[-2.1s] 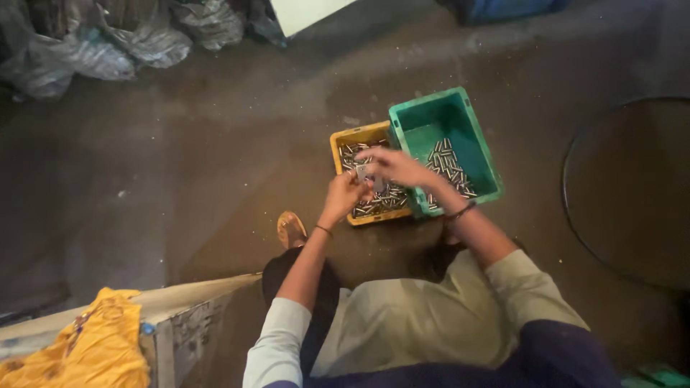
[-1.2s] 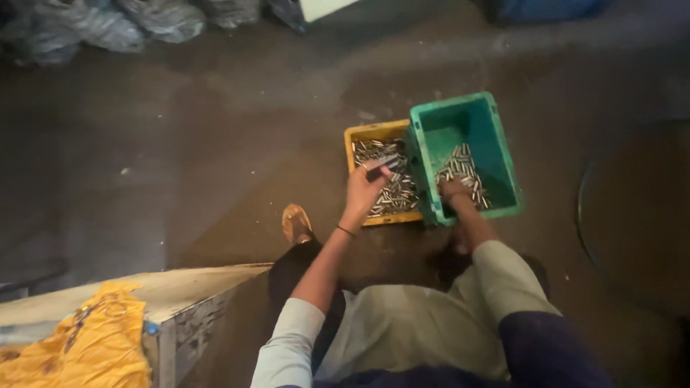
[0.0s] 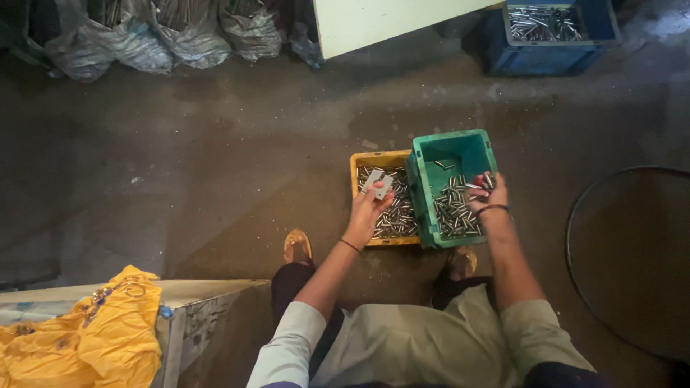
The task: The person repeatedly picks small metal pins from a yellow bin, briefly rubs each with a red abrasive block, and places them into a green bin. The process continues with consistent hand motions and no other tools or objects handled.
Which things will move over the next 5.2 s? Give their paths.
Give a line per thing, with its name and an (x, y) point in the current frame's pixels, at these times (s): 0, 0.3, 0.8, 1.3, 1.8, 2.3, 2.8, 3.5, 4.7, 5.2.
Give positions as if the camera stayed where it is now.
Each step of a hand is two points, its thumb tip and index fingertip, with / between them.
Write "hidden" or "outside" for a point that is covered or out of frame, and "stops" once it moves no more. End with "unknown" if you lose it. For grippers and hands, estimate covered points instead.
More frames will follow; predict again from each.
grey slotted metal gauge plate: (377, 183) (393, 178) (383, 168) (384, 176) (385, 179) (384, 180) (384, 180) (381, 177) (371, 179) (378, 183)
handful of small metal pins: (482, 184) (431, 180) (403, 189) (375, 198) stops
left hand: (372, 180)/(385, 181) (385, 179)/(397, 174) (367, 178)/(382, 178) (364, 174)/(377, 186) (368, 170)/(378, 188) (367, 168)/(378, 186) (367, 168)/(377, 186) (369, 172)/(383, 184) (354, 168)/(369, 184) (362, 169)/(375, 188)
right hand: (499, 158)/(488, 162) (448, 160)/(435, 169) (374, 199)/(379, 198) (417, 159)/(411, 160) (405, 173)/(399, 174) (402, 173)/(392, 172) (397, 178)/(388, 176) (377, 196)/(378, 176) (398, 173)/(389, 171) (397, 177)/(389, 177)

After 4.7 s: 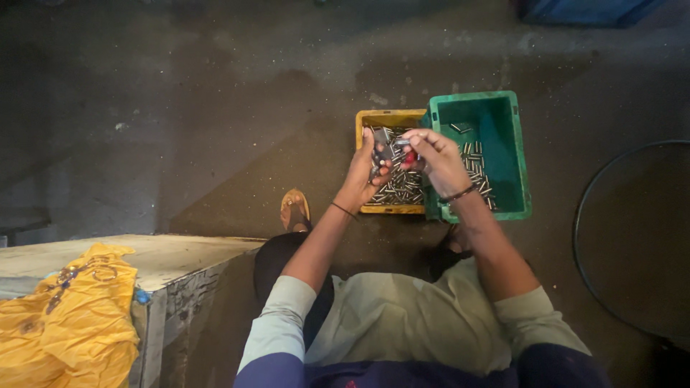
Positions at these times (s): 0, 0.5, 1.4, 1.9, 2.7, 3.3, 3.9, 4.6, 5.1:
right hand: (413, 140)/(404, 136) (411, 144)/(402, 144) (366, 176)/(370, 165) (405, 153)/(400, 150) (384, 165)/(386, 160) (407, 140)/(402, 151) (402, 154)/(396, 154) (379, 165)/(388, 163) (402, 150)/(395, 145)

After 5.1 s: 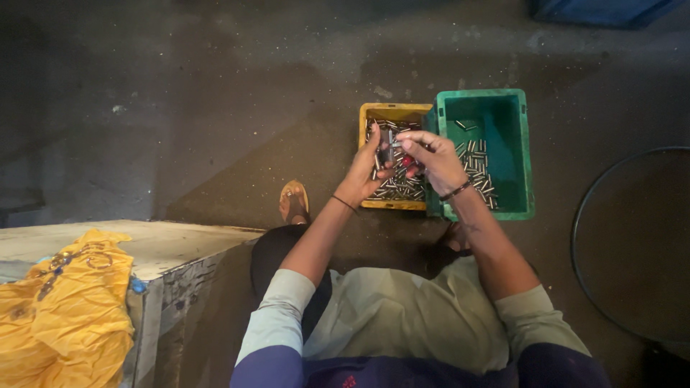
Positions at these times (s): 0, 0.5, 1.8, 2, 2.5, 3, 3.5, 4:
grey slotted metal gauge plate: (386, 145) (388, 147) (385, 149) (386, 149) (375, 143) (369, 141) (374, 141) (383, 149)
left hand: (371, 127)/(386, 143) (373, 124)/(391, 139) (372, 123)/(388, 144) (373, 124)/(389, 146) (356, 119)/(374, 138) (346, 125)/(365, 144) (356, 125)/(372, 140) (370, 123)/(383, 143)
right hand: (406, 145)/(400, 139) (411, 138)/(398, 150) (403, 153)/(403, 146) (398, 155)/(394, 149) (416, 142)/(405, 153) (381, 164)/(386, 161) (401, 150)/(391, 145) (399, 158)/(393, 152)

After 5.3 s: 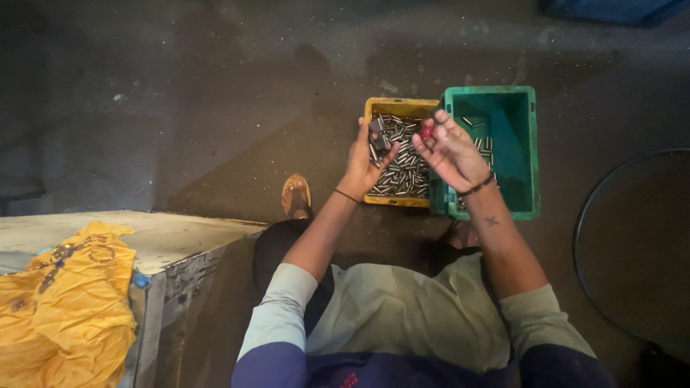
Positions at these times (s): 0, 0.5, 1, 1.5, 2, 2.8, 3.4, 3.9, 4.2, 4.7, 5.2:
grey slotted metal gauge plate: (379, 134) (379, 134) (382, 133) (389, 136) (395, 143) (390, 139) (395, 145) (380, 134) (384, 136) (393, 141) (396, 142)
handful of small metal pins: (374, 152) (375, 152) (380, 151) (383, 158) (388, 160) (387, 160) (389, 162) (380, 152) (383, 151) (386, 160) (390, 159)
left hand: (360, 119)/(374, 135) (362, 117)/(377, 131) (366, 116)/(403, 124) (372, 123)/(390, 133) (379, 120)/(394, 136) (374, 119)/(402, 128) (381, 124)/(400, 140) (361, 117)/(393, 125) (367, 117)/(404, 126) (378, 118)/(400, 128) (380, 120)/(406, 132)
right hand: (442, 131)/(439, 121) (431, 139)/(433, 127) (389, 165)/(394, 147) (418, 141)/(412, 132) (412, 144)/(409, 141) (411, 143)/(403, 139) (404, 146)/(399, 144) (424, 142)/(409, 148) (396, 160)/(398, 151) (407, 147)/(400, 141) (406, 146)/(401, 143)

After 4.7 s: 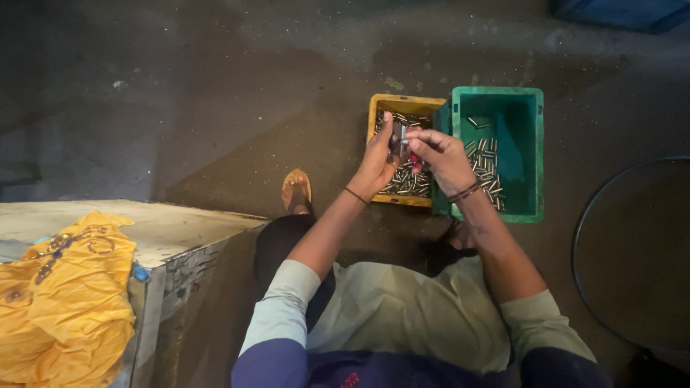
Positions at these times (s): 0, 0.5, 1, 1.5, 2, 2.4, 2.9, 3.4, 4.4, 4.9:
grey slotted metal gauge plate: (399, 138) (402, 140) (386, 130) (388, 132) (399, 139) (400, 118) (405, 121) (402, 140) (413, 128) (401, 138)
left hand: (384, 115)/(407, 126) (387, 116)/(412, 130) (366, 115)/(394, 123) (370, 112)/(393, 121) (381, 117)/(400, 130) (381, 116)/(403, 122) (378, 115)/(398, 128) (389, 116)/(404, 135) (388, 123)/(403, 132) (385, 117)/(404, 135)
right hand: (414, 144)/(406, 138) (413, 144)/(407, 140) (428, 132)/(413, 144) (412, 146)/(410, 141) (420, 140)/(410, 141) (398, 153)/(395, 145) (402, 151)/(397, 147) (414, 148)/(409, 143) (398, 154)/(396, 151) (416, 146)/(410, 139)

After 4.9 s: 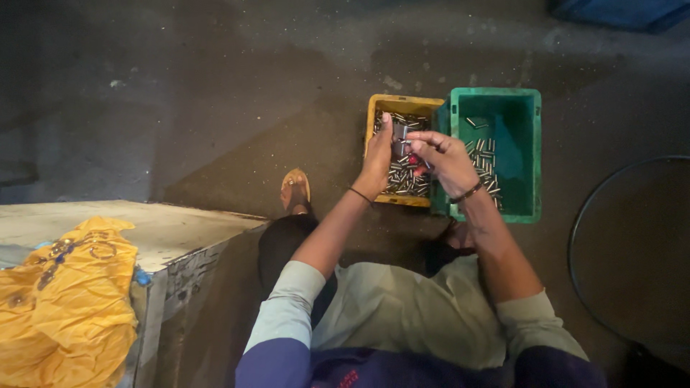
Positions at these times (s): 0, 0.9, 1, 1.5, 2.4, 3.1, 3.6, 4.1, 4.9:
grey slotted metal gauge plate: (400, 138) (385, 135) (387, 133) (398, 147) (400, 146) (405, 150) (405, 148) (409, 147) (418, 124)
handful of small metal pins: hidden hidden hidden hidden hidden hidden hidden (506, 168) (445, 146)
left hand: (384, 117)/(403, 135) (368, 114)/(385, 133) (371, 114)/(386, 132) (384, 124)/(396, 142) (385, 126)/(398, 144) (392, 129)/(402, 148) (391, 127)/(401, 146) (396, 125)/(406, 145) (402, 126)/(416, 127)
right hand: (415, 146)/(409, 138) (421, 147)/(419, 139) (456, 122)/(456, 113) (448, 199)/(457, 158) (435, 187)/(446, 162) (446, 175)/(447, 164) (452, 175)/(450, 165) (513, 154)/(509, 143) (468, 127)/(453, 133)

